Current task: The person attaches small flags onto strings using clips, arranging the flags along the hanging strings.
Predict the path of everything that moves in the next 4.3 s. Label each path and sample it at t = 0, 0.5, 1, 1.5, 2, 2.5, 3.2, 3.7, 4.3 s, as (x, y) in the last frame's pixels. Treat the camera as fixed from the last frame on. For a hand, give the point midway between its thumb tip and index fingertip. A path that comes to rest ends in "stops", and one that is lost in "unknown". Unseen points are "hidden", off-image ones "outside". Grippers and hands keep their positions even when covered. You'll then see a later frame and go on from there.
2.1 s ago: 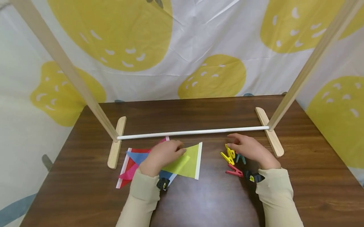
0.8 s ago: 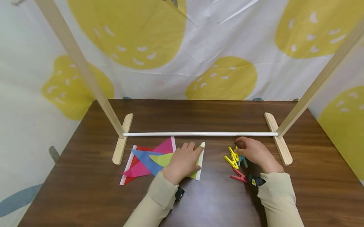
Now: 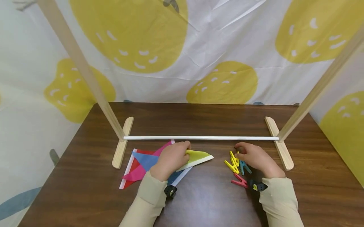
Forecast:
yellow triangular flag: (192, 158) (179, 159) (174, 160) (163, 155) (157, 155) (170, 150) (160, 151) (156, 149) (156, 141)
yellow clothespin: (234, 159) (234, 159) (232, 156) (227, 154) (227, 151) (228, 149) (232, 149) (232, 145) (227, 147)
left hand: (189, 152) (179, 146) (183, 147) (187, 160) (180, 158) (171, 145) (157, 144) (155, 140) (153, 135)
right hand: (234, 149) (231, 150) (228, 153) (224, 152) (225, 149) (228, 147) (230, 145) (232, 140) (229, 144)

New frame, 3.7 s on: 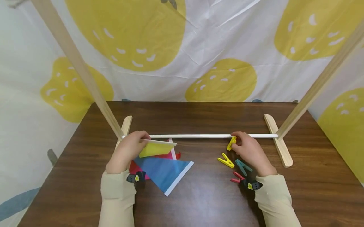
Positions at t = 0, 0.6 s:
yellow triangular flag: (155, 148) (155, 140)

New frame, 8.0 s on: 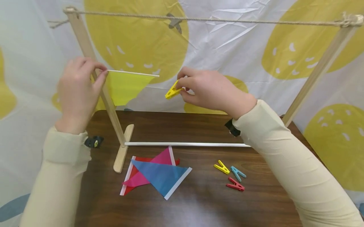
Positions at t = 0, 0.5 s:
yellow triangular flag: (127, 86) (120, 70)
yellow clothespin: (173, 90) (170, 75)
left hand: (111, 72) (99, 54)
right hand: (183, 94) (180, 79)

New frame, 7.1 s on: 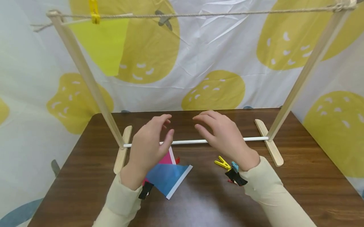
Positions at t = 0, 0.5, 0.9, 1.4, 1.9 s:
left hand: (174, 123) (165, 124) (159, 135) (164, 142) (162, 145)
right hand: (196, 123) (205, 129) (215, 130) (233, 128) (234, 133)

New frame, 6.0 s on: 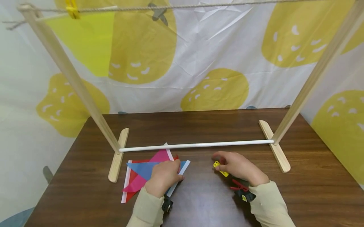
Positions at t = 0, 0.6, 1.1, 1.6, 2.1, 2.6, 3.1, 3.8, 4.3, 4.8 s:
yellow clothespin: (220, 168) (219, 165) (218, 165) (216, 166) (215, 163) (217, 163) (216, 163) (211, 162) stops
blue triangular flag: (156, 173) (154, 172) (153, 171) (154, 169) (156, 168) (156, 165) (151, 171) (151, 170) (153, 170) (153, 164)
left hand: (182, 173) (182, 170) (181, 170) (185, 174) (183, 171) (183, 166) (182, 163) (182, 166) (181, 166) (181, 163)

